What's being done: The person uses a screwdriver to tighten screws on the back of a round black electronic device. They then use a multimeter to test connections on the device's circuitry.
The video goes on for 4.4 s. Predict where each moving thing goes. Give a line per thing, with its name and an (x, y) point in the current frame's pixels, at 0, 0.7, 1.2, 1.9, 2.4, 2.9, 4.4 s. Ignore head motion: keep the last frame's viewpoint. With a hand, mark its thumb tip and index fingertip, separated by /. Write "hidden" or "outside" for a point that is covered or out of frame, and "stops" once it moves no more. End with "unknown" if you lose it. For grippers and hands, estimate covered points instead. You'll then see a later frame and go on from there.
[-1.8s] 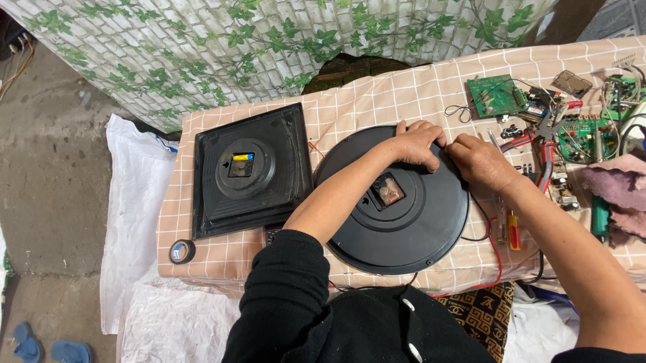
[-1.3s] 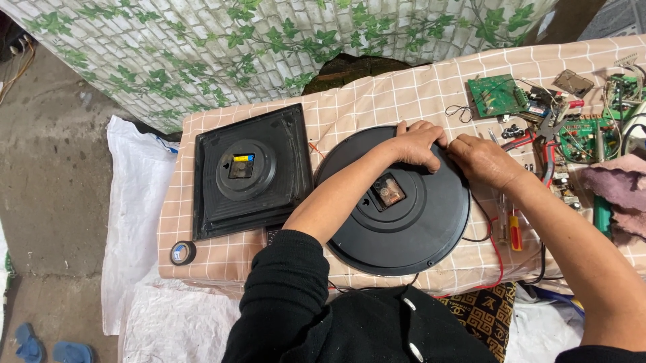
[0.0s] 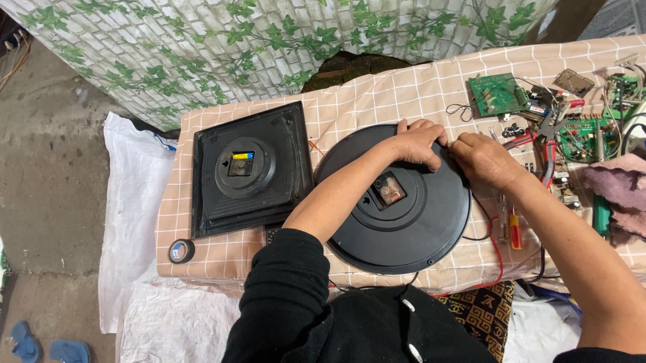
left hand: (434, 172)/(442, 144) (434, 172)/(441, 144) (396, 179)/(413, 144) (346, 240)/(326, 204) (339, 247)/(322, 215) (342, 251)/(322, 217) (340, 251)/(327, 220)
right hand: (452, 153)/(456, 153) (458, 160)/(456, 156) (456, 150)/(455, 149) (451, 145)/(452, 145) (457, 149)/(455, 146) (456, 147)/(460, 147) (472, 157)/(468, 147)

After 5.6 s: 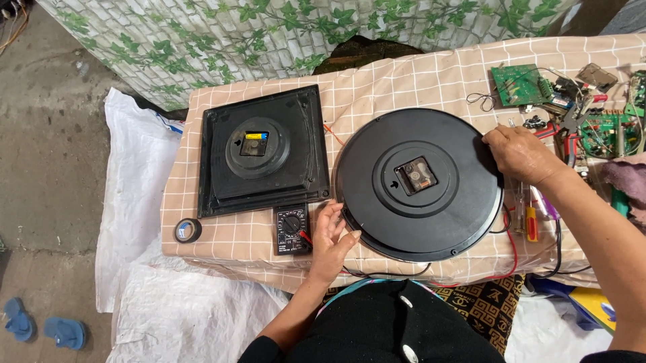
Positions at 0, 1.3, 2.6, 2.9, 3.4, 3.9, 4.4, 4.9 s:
left hand: (357, 238)/(344, 206) (359, 236)/(342, 204) (362, 236)/(346, 204) (391, 223)/(384, 191) (474, 146)/(480, 127) (482, 132)/(483, 138) (488, 139)/(483, 136) (488, 137)/(486, 131)
right hand: (493, 146)/(488, 139) (490, 145)/(493, 137) (495, 147)/(494, 139) (497, 145)/(495, 139) (498, 139)/(501, 135) (501, 135)/(506, 138) (548, 196)/(560, 192) (555, 234)/(570, 225)

